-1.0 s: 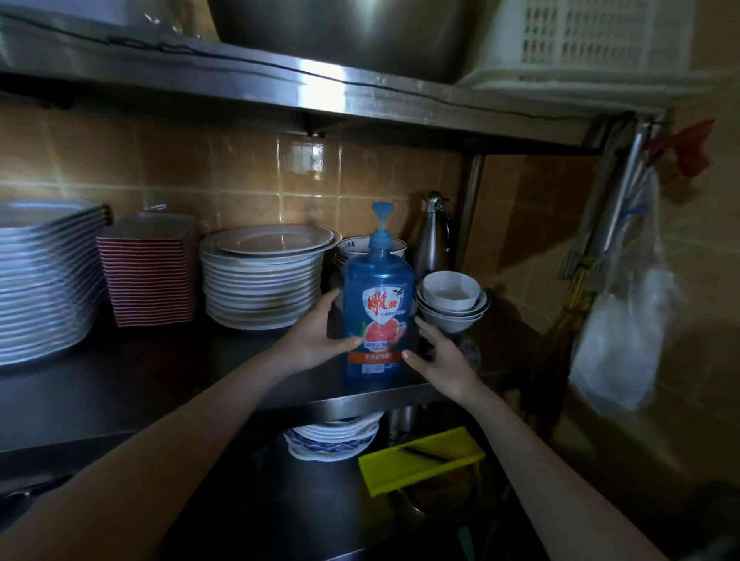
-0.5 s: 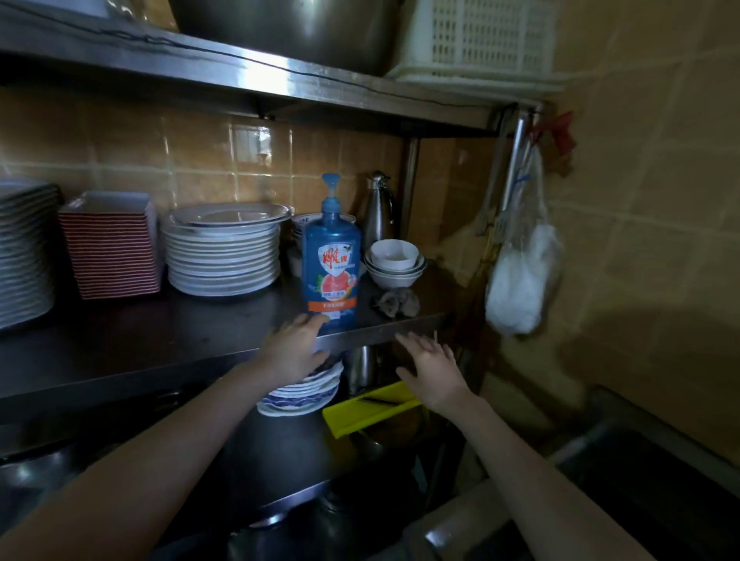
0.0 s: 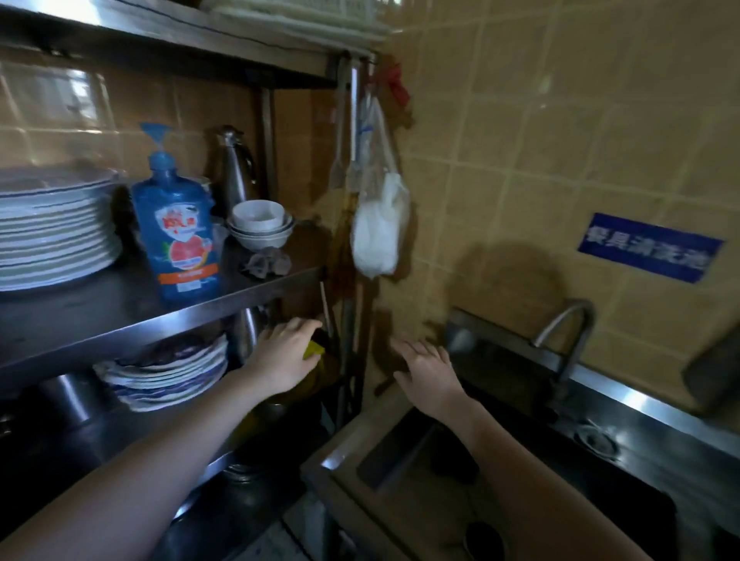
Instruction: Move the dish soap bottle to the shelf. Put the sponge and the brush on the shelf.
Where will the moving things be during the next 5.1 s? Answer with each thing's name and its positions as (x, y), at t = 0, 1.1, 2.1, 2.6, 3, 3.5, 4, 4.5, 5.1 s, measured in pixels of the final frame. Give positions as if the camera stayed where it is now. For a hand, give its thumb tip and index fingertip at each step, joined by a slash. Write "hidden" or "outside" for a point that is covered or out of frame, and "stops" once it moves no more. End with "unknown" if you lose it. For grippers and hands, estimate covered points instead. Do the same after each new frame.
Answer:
steel wool scrubber: (453, 458) (453, 458) (453, 458) (458, 465) (466, 472) (510, 495) (508, 489) (488, 459) (418, 415)
dark rectangular sponge: hidden outside outside outside outside outside (579, 547) (564, 499) (497, 429)
left hand: (321, 348)/(322, 317) (481, 425)/(481, 405) (456, 469)/(467, 444) (452, 467)/(467, 448) (464, 478)/(475, 453) (505, 505)/(517, 476) (506, 497)/(517, 468) (493, 475)/(498, 435) (422, 435)/(422, 387)
right hand: (398, 368)/(391, 335) (565, 510)/(570, 489) (519, 508)/(524, 487) (506, 500)/(510, 479) (535, 520)/(540, 498) (586, 558)/(599, 543) (571, 540)/(589, 527) (557, 508)/(568, 484) (493, 451)/(499, 417)

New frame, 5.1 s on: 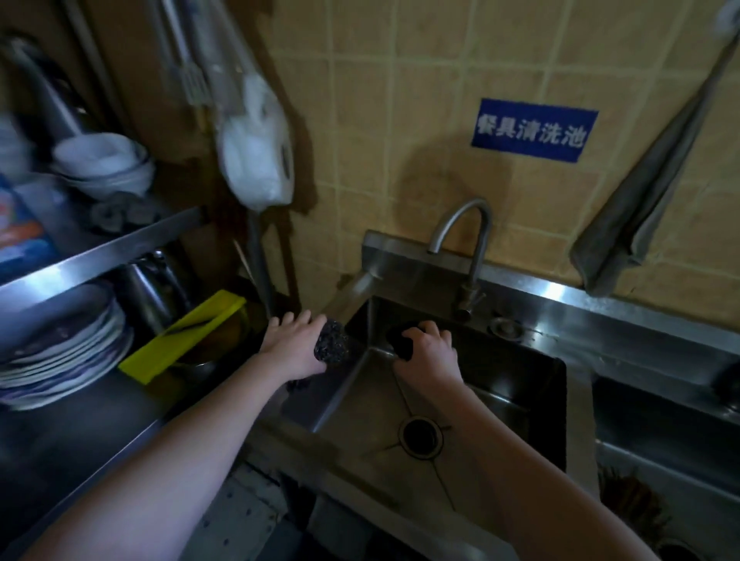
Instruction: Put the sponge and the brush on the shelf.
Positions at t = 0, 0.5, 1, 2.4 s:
steel wool scrubber: (326, 345) (148, 342) outside outside
dark rectangular sponge: (405, 340) (259, 320) (71, 299) outside
left hand: (329, 363)/(325, 316) (155, 369)/(140, 316) outside outside
right hand: (397, 362)/(403, 328) (254, 340)/(257, 302) (66, 325)/(69, 290) outside

